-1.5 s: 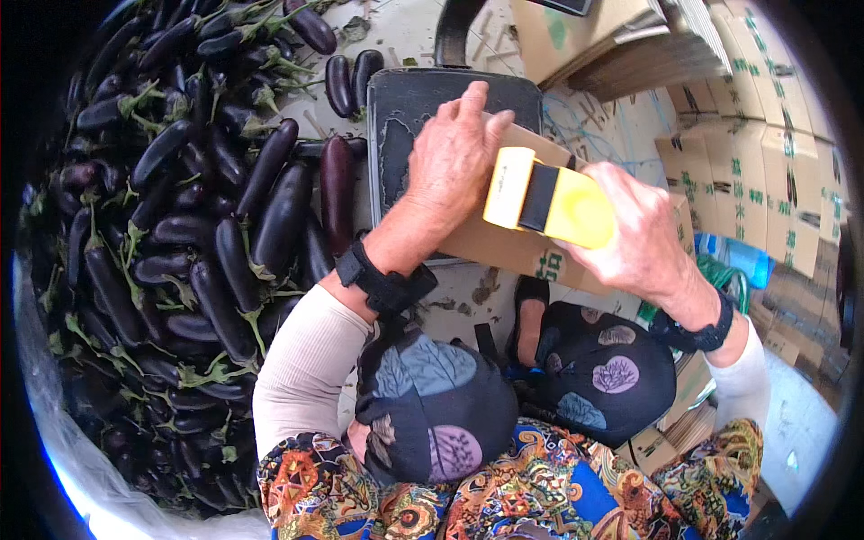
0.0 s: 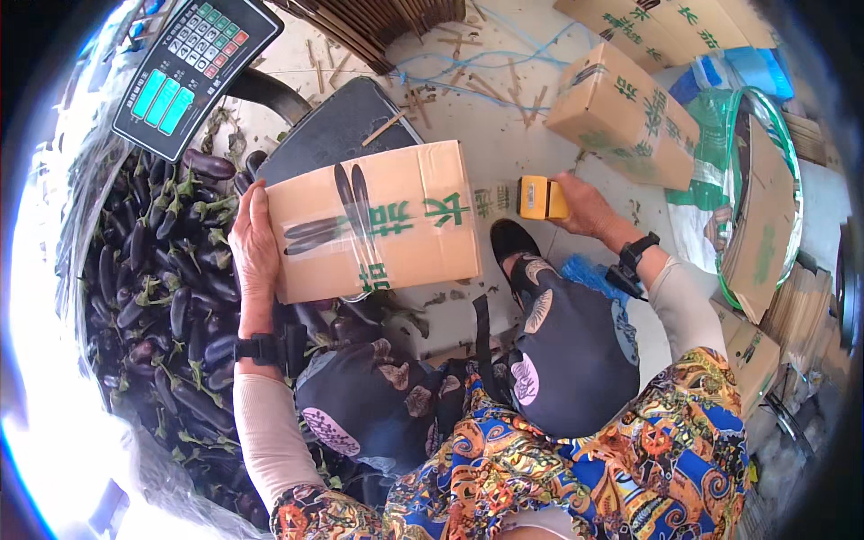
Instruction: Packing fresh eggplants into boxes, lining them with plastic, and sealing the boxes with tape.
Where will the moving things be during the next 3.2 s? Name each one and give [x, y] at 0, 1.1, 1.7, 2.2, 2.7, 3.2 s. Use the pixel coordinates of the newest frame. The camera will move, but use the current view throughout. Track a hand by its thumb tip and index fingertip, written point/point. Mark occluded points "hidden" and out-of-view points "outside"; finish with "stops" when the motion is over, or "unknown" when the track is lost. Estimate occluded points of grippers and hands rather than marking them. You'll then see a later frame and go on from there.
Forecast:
yellow tape dispenser: [543, 198] hidden [613, 229] stops
taped cardboard box with green print: [371, 223] [415, 225] [419, 226] [395, 107] [466, 219] [598, 151]
left hand: [256, 186]/[260, 178] [294, 185]/[319, 183] [304, 204]/[336, 185] [181, 130]/[251, 85] [173, 321]/[223, 239] [264, 271]/[326, 192]
right hand: [545, 215]/[549, 182] [538, 220]/[536, 199] [500, 154]/[465, 166] [608, 78]/[533, 54] [702, 114]/[647, 62] [832, 225]/[787, 138]

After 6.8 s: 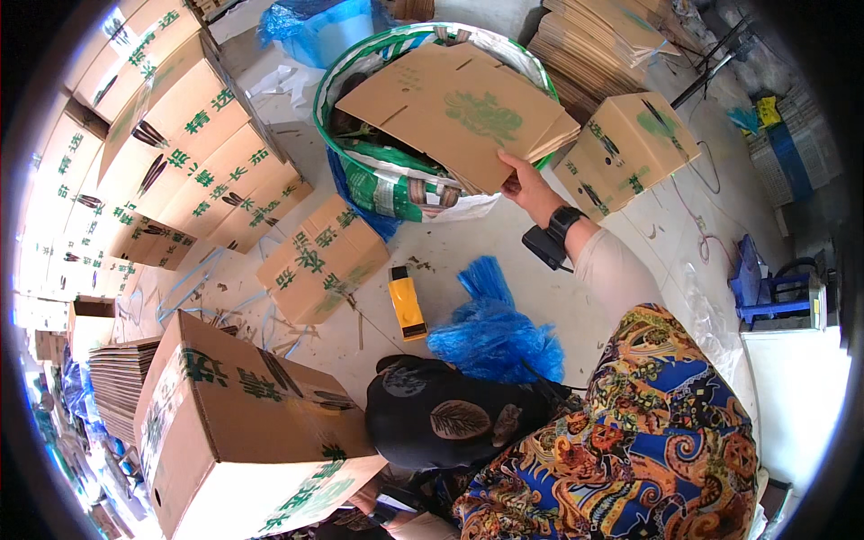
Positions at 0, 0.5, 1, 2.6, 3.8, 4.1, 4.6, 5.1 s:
taped cardboard box with green print: hidden hidden [278, 269] [352, 120] stops
taped cardboard box with green print: [321, 259] [321, 259] hidden [339, 279] [325, 43] [308, 87] stops
bundle of flattened cardboard boxes: [459, 111] [535, 244] [538, 270] [538, 270] [538, 270] [538, 270] [538, 270] [562, 296]
right hand: [502, 151]/[501, 158] [582, 313]/[575, 315] [396, 310]/[368, 230] [393, 213]/[392, 231] [383, 51]/[380, 49] [418, 108]/[420, 114] [524, 281]/[503, 247] [541, 292]/[523, 273]

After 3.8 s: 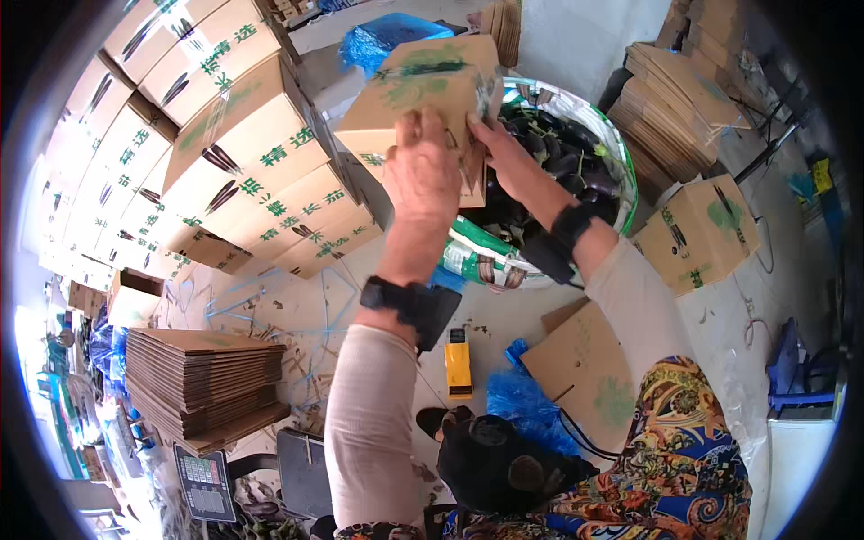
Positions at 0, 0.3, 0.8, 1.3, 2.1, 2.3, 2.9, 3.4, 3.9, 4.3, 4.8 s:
taped cardboard box with green print: [416, 101] [393, 144] stops
bundle of flattened cardboard boxes: [587, 371] [587, 371] [587, 371] [607, 382] [563, 305] [544, 316] [380, 434] stops
foldable brown cardboard carton: hidden hidden hidden hidden hidden hidden [413, 360] [298, 488] [336, 535] [325, 535] outside
left hand: [458, 154]/[430, 113] [382, 204]/[364, 169] [415, 408]/[411, 397] [413, 400]/[407, 388] [394, 364]/[391, 346] [396, 361]/[380, 335] [357, 356]/[349, 346] [228, 522]/[214, 502] [243, 529]/[233, 509] outside/[254, 534] outside/[292, 538]
right hand: [472, 115]/[468, 107] [499, 173]/[500, 178] [573, 351]/[559, 316] [587, 366]/[574, 344] [520, 255]/[518, 250] [491, 251]/[491, 243] [407, 320]/[335, 313] [307, 490]/[295, 465] outside/[303, 515] [301, 528]/[303, 508] [280, 538]/[272, 539]

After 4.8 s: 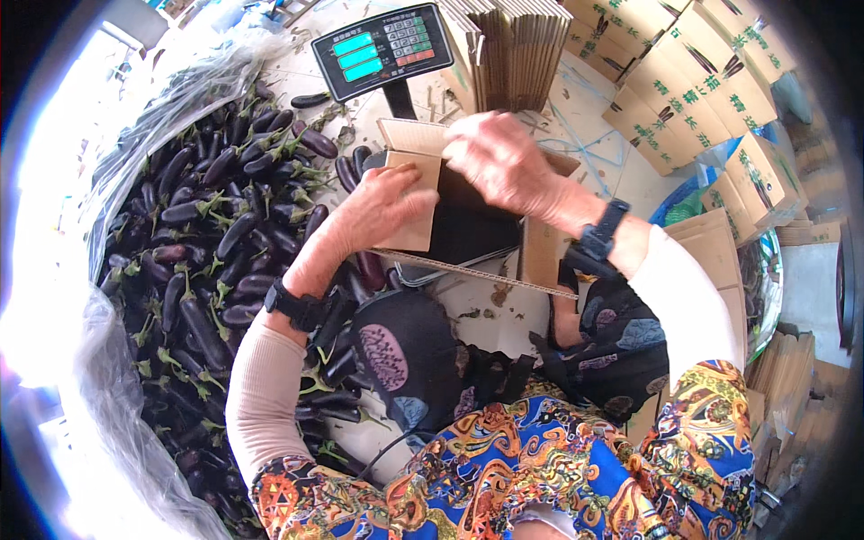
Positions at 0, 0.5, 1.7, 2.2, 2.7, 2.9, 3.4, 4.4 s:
yellow tape dispenser: [589, 270] [589, 270] [589, 270] [589, 270] [589, 270] [581, 261] [601, 297] [600, 135]
foldable brown cardboard carton: [473, 209] [472, 219] [466, 222] [428, 215] [410, 219] [416, 227] [428, 233] [471, 214]
left hand: [428, 209]/[434, 174] [393, 163]/[360, 138] [399, 159]/[406, 157] [377, 164]/[380, 157] [355, 151]/[356, 156] [356, 152]/[359, 159] [360, 157]/[366, 162] [397, 158]/[401, 158]
right hand: [464, 158]/[459, 147] [447, 192]/[431, 180] [503, 179]/[518, 155] [626, 200]/[620, 202] [619, 285]/[620, 275] [593, 245]/[588, 230] [621, 280]/[620, 270] [606, 169]/[605, 121]

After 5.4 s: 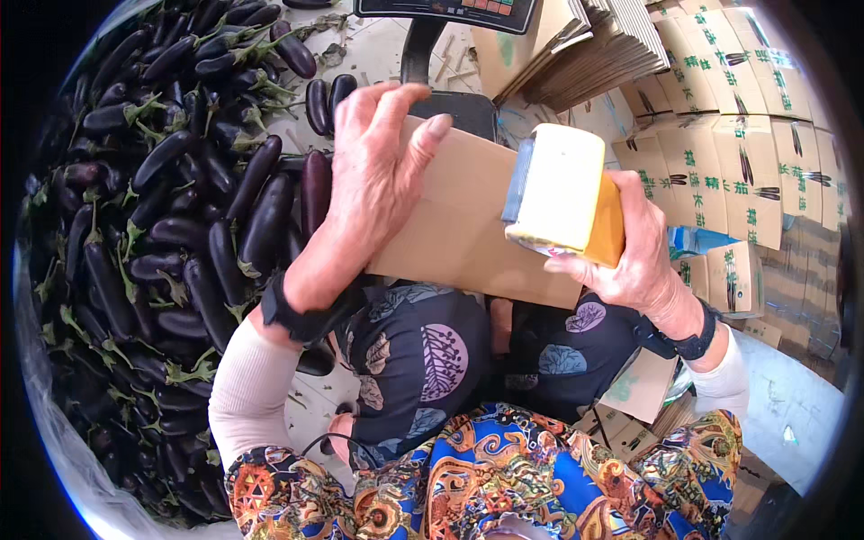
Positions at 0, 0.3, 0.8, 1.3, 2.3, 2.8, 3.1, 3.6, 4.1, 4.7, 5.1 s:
yellow tape dispenser: [567, 196] [566, 201] [618, 204] [624, 206] [542, 208] [538, 207] [554, 223] [520, 205] [519, 206] [535, 204] [553, 219]
foldable brown cardboard carton: [459, 209] [453, 211] [453, 211] [453, 211] [453, 211] [453, 211] [453, 211] [453, 211] [451, 214] [452, 210] [503, 248]
left hand: [440, 115]/[423, 88] [510, 167]/[520, 188] [568, 246]/[550, 186] [573, 206]/[562, 184] [422, 154]/[414, 163] [424, 151]/[415, 156] [279, 140]/[283, 151] [340, 153]/[345, 163] [385, 174]/[377, 168] [398, 123]/[399, 119] [433, 129]/[445, 99]
right hand: [549, 259]/[594, 176] [550, 264]/[597, 177] [578, 265]/[618, 183] [583, 265]/[617, 189] [539, 267]/[585, 176] [538, 267]/[584, 176] [560, 270]/[600, 194] [547, 254]/[580, 185] [548, 253]/[576, 184] [553, 250]/[582, 184] [556, 251]/[582, 181]

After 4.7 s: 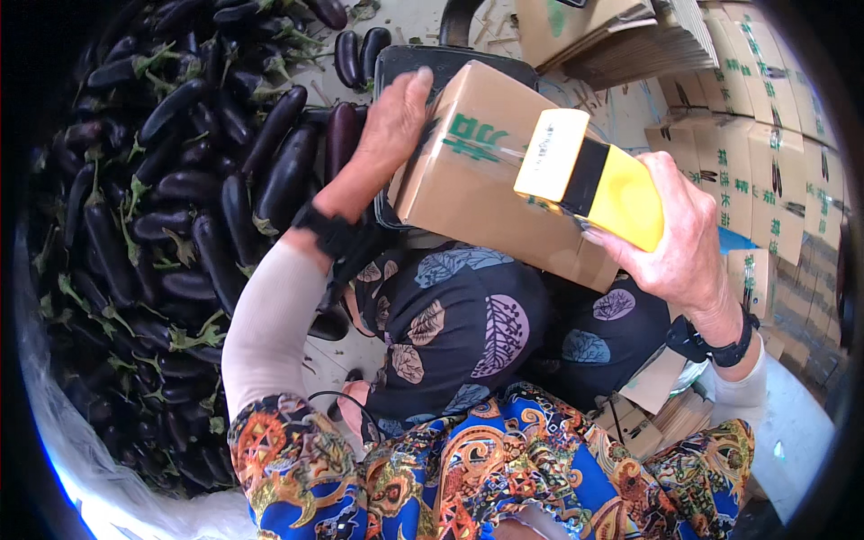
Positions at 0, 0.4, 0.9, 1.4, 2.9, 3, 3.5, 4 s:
yellow tape dispenser: [589, 178] [607, 194] [638, 244] [633, 248] [614, 228] [590, 243] [603, 263] [603, 263]
foldable brown cardboard carton: [493, 175] [552, 223] [582, 201] [578, 202] [581, 198] [586, 210] [584, 201] [570, 186]
left hand: [427, 80]/[427, 77] [467, 88]/[482, 58] [434, 45]/[413, 28] [416, 39]/[397, 30] [420, 40]/[406, 31] [426, 47]/[412, 39] [429, 42]/[413, 37] [396, 38]/[367, 46]
right hand: [594, 229]/[632, 164] [595, 230]/[631, 160] [622, 268]/[654, 232] [609, 265]/[642, 230] [552, 225]/[552, 207] [537, 238]/[541, 222] [604, 180]/[589, 161] [536, 150]/[500, 148]

